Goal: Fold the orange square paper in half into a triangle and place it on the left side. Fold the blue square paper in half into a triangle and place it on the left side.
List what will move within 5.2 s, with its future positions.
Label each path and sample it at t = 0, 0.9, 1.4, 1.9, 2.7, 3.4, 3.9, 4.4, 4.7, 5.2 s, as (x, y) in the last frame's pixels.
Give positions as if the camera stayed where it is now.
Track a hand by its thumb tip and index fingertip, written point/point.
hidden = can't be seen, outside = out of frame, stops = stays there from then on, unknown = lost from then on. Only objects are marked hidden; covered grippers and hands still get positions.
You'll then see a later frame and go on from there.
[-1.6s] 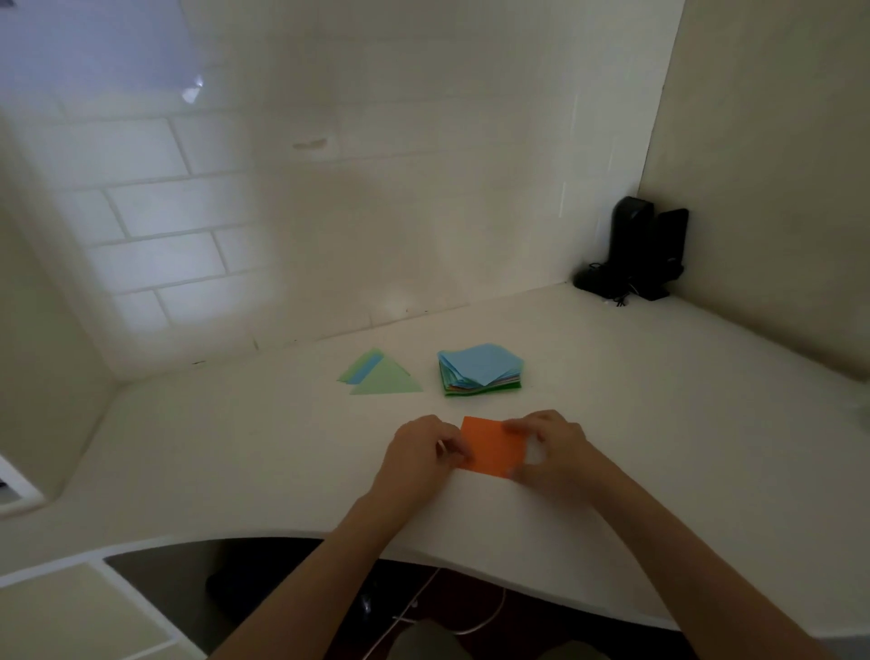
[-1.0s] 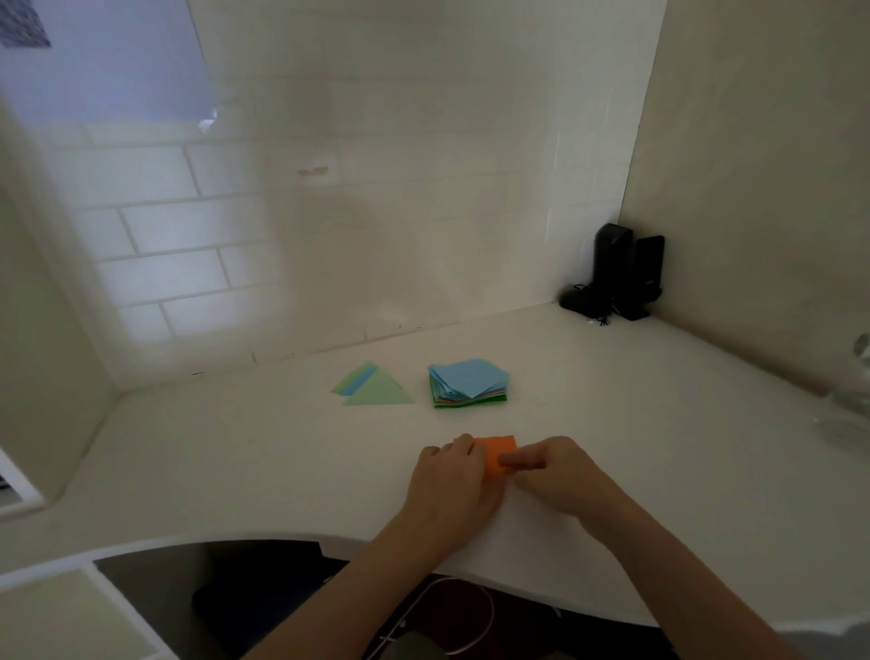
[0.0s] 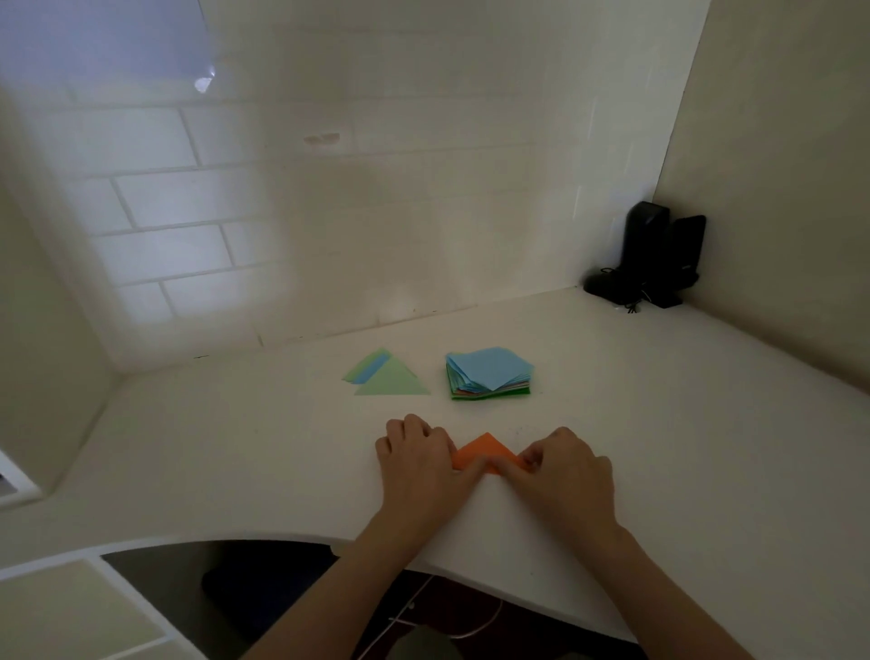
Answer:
orange square paper: (487, 452) (491, 461) (486, 454) (397, 396) (390, 388) stops
blue square paper: (491, 366) (491, 366) (491, 366) (485, 366) (517, 404) (516, 441) (512, 439) (512, 441) (507, 451) (528, 453)
left hand: (491, 452)/(449, 455) (490, 453)/(465, 425) (470, 442)/(469, 431) (387, 394)/(378, 387) (477, 431)/(473, 406) (498, 464)/(489, 463) (501, 468)/(498, 452) (480, 472)/(495, 446) (482, 478)/(496, 455) (507, 466)/(496, 461)
right hand: (490, 447)/(518, 468) (519, 467)/(524, 455) (517, 464)/(528, 454) (487, 389)/(494, 371) (523, 426)/(526, 424) (505, 470)/(512, 473) (502, 470)/(503, 448) (497, 466)/(508, 460) (513, 468)/(513, 469) (521, 491)/(543, 485)

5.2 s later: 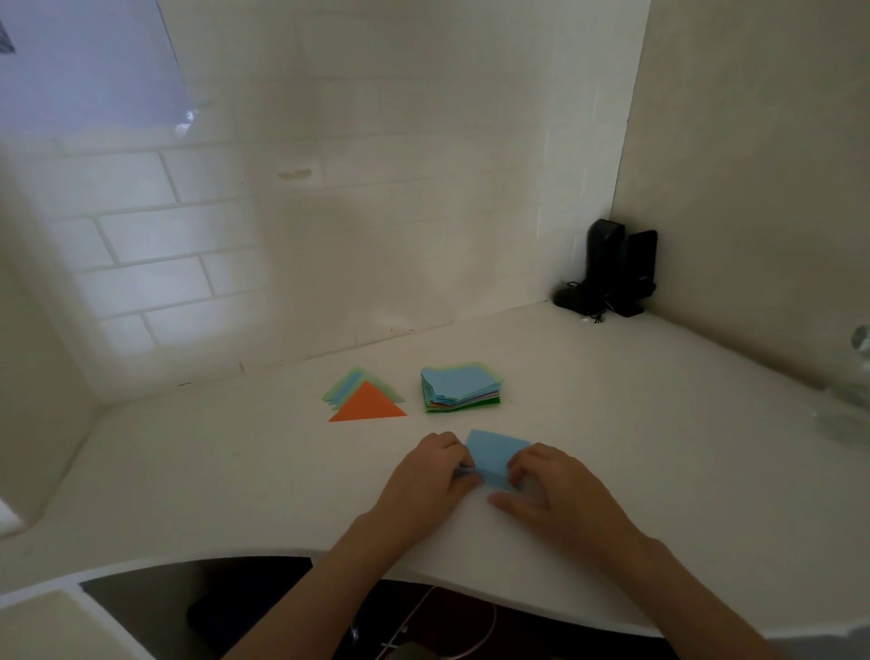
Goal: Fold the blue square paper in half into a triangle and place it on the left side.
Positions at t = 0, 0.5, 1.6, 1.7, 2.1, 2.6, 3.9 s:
blue square paper: (496, 457) (488, 453) (509, 463) (502, 462) (473, 467) (476, 462) (459, 455)
left hand: (478, 471)/(468, 467) (489, 467)/(457, 461) (517, 491)/(494, 491) (497, 485)/(491, 492) (453, 470)/(445, 472) (474, 461)/(442, 462) (442, 447)/(437, 446)
right hand: (489, 493)/(512, 487) (491, 475)/(512, 483) (532, 474)/(519, 461) (521, 478)/(514, 452) (483, 474)/(490, 472) (479, 464)/(503, 471) (502, 466)/(514, 454)

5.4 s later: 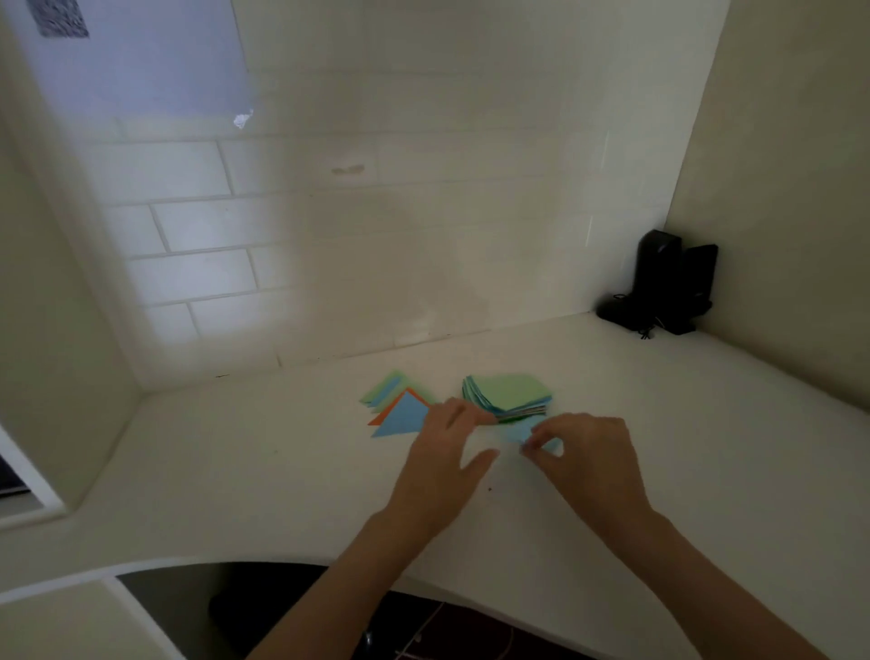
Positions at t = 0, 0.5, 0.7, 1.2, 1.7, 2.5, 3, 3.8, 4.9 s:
blue square paper: (533, 433) (538, 468) (537, 465) (533, 468) (529, 471) (532, 479) (534, 476) (542, 485) (517, 476)
left hand: (492, 447)/(490, 420) (527, 498)/(514, 493) (529, 484)/(513, 491) (515, 485)/(515, 477) (499, 501)/(519, 467) (529, 487)/(502, 489) (530, 477)/(501, 478) (528, 483)/(523, 484) (521, 475)/(488, 481)
right hand: (524, 456)/(532, 451) (534, 495)/(543, 497) (536, 492)/(545, 495) (530, 490)/(546, 477) (520, 477)/(533, 483) (541, 507)/(547, 502) (530, 485)/(551, 500) (582, 497)/(551, 473) (522, 467)/(535, 477)

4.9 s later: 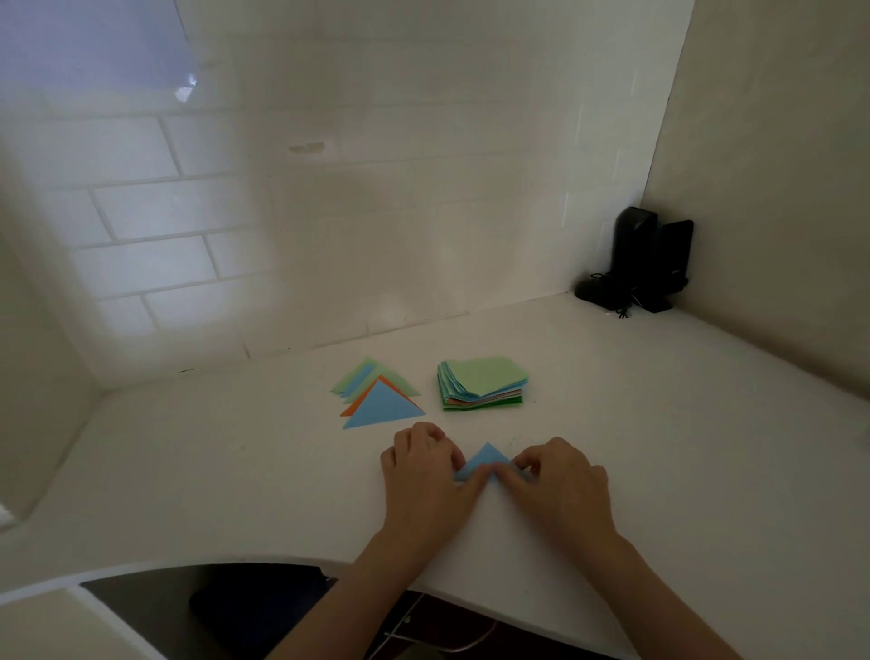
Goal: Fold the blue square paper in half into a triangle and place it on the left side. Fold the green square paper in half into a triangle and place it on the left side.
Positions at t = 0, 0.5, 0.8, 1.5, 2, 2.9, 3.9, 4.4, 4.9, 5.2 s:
blue square paper: (489, 463) (487, 469) (489, 470) (411, 421) (391, 409) stops
green square paper: (487, 374) (487, 374) (487, 374) (487, 374) (481, 371) (526, 454) (520, 457) (514, 461) (518, 468) (515, 462)
left hand: (493, 462)/(461, 468) (469, 457)/(456, 459) (458, 456)/(458, 446) (394, 415)/(394, 410) (377, 415)/(373, 410) (515, 489)/(508, 471) (500, 481)/(502, 467) (484, 498)/(505, 463) (510, 482)/(495, 477) (516, 475)/(483, 474)
right hand: (494, 453)/(509, 462) (504, 467)/(525, 460) (512, 470)/(528, 470) (503, 409)/(505, 403) (480, 388)/(474, 391) (522, 485)/(526, 493) (525, 490)/(522, 474) (518, 480)/(521, 480) (540, 503)/(538, 502) (521, 481)/(540, 492)

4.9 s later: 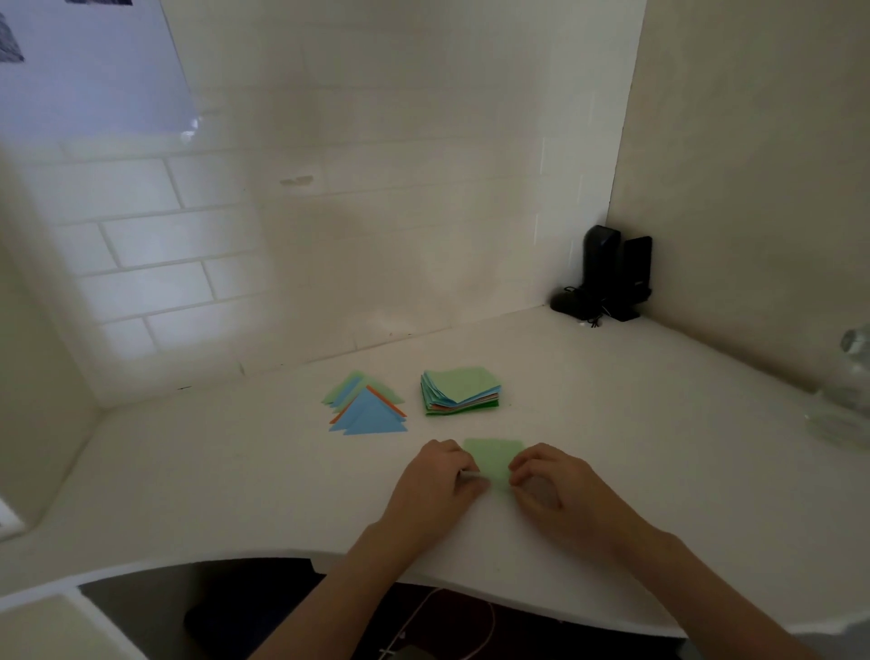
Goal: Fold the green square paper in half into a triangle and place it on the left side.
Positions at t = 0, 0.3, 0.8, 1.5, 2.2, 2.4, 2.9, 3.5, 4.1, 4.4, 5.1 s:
green square paper: (492, 461) (490, 457) (493, 459) (506, 475) (484, 468) (483, 463) (482, 472) (488, 474) (376, 430) (379, 424) (373, 424)
green square paper: (464, 384) (464, 384) (464, 384) (464, 384) (464, 384) (464, 384) (464, 384) (464, 384) (464, 384) (456, 382) (477, 407)
left hand: (486, 475)/(473, 473) (491, 469)/(462, 470) (470, 473)/(456, 470) (526, 504)/(487, 487) (465, 466)/(454, 467) (482, 467)/(452, 473) (456, 464)/(436, 468) (486, 466)/(461, 438) (366, 430)/(363, 422) (368, 424)/(361, 409) (425, 426)/(421, 400)
right hand: (511, 491)/(511, 492) (496, 475)/(514, 484) (499, 480)/(508, 454) (535, 492)/(513, 469) (495, 472)/(503, 475) (490, 464)/(508, 474) (503, 480)/(513, 472) (516, 485)/(514, 471) (461, 402)/(462, 380) (454, 398)/(452, 398) (487, 433)/(489, 431)

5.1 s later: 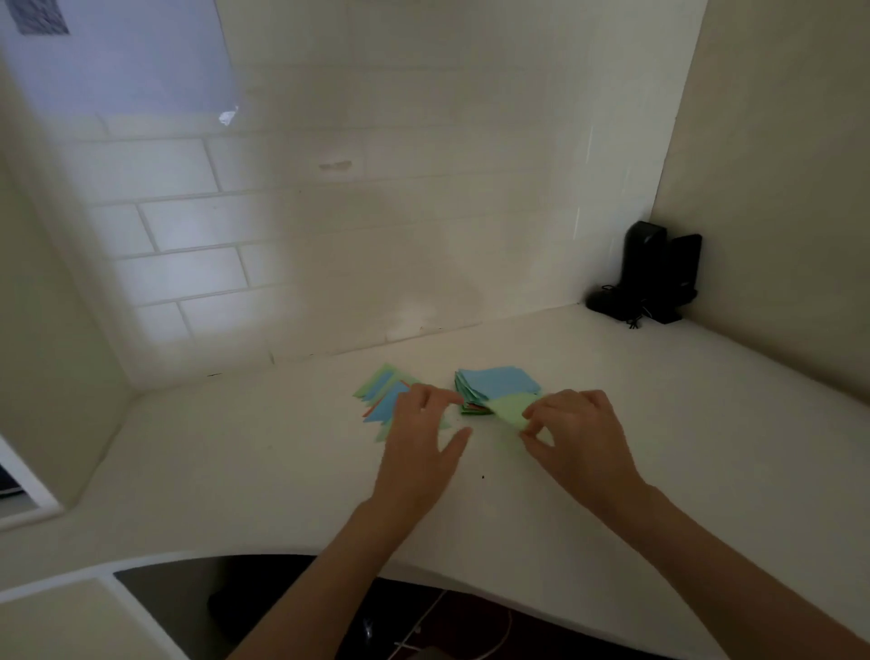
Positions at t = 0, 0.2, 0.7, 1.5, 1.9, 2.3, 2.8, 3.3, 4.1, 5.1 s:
green square paper: (518, 410) (532, 452) (534, 450) (532, 452) (533, 460) (524, 457) (537, 465) (538, 462) (551, 472) (506, 469)
left hand: (465, 427)/(462, 400) (519, 489)/(523, 461) (531, 478)/(518, 479) (526, 480)/(515, 476) (511, 484)/(517, 466) (500, 492)/(520, 460) (528, 488)/(525, 487) (541, 475)/(502, 476) (525, 478)/(531, 471) (487, 474)/(480, 471)
right hand: (529, 438)/(533, 436) (537, 486)/(540, 490) (532, 481)/(538, 486) (527, 487)/(539, 491) (543, 494)/(536, 477) (518, 475)/(523, 476) (553, 506)/(552, 500) (542, 485)/(560, 499) (574, 478)/(544, 462) (529, 469)/(530, 469)

